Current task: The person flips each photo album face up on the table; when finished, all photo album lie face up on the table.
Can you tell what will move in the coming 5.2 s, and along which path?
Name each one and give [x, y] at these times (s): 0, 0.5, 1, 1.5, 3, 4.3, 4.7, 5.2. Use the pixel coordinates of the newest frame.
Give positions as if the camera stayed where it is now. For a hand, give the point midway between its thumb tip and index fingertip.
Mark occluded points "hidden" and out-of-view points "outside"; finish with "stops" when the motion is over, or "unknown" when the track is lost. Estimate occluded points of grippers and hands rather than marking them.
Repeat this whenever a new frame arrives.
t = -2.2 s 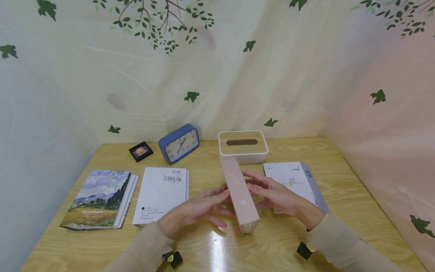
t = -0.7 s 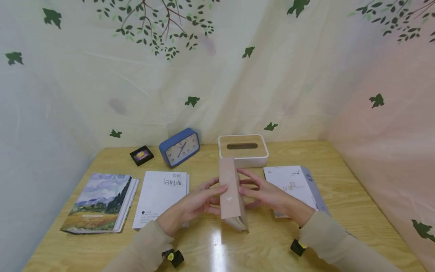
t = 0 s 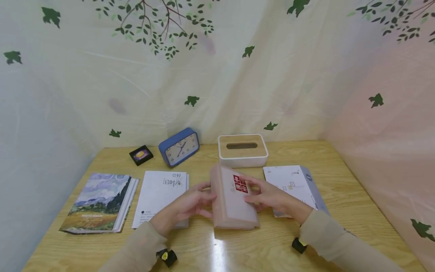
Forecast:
pink photo album with red Chinese characters: [234, 197] [234, 198] [234, 199] [234, 199] [225, 200] stops
left hand: [218, 188] [214, 188] [216, 189] [215, 190] [213, 183] [276, 189] [275, 190] [271, 191]
right hand: [242, 186] [244, 185] [244, 185] [244, 186] [247, 184] [313, 171] [312, 178] [313, 182]

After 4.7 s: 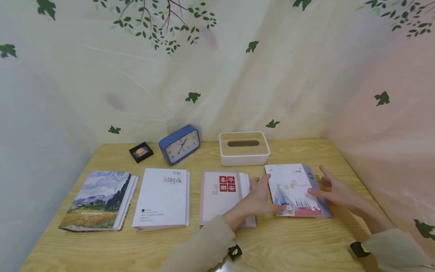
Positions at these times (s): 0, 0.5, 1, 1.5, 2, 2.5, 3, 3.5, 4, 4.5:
white illustrated photo album with blue spine: [297, 190] [298, 191] [296, 190] [296, 191] [298, 191] [300, 190] [301, 191] [306, 191] [310, 188] [306, 188]
left hand: [277, 189] [273, 190] [273, 195] [272, 193] [274, 193] [277, 194] [278, 196] [289, 200] [301, 196] [299, 188]
right hand: [315, 177] [315, 181] [313, 182] [313, 183] [315, 182] [317, 179] [320, 179] [320, 174] [320, 168] [312, 170]

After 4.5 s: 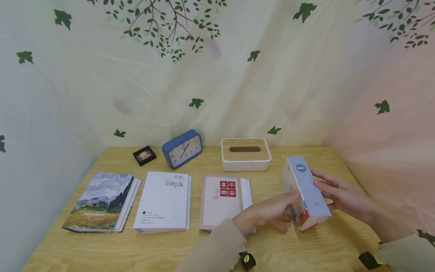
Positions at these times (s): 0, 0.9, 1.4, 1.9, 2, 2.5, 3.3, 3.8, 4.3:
white illustrated photo album with blue spine: [305, 193] [295, 192] [297, 194] [300, 198] stops
left hand: [300, 194] [300, 192] [294, 190] [285, 194] stops
right hand: [312, 177] [304, 188] [304, 190] stops

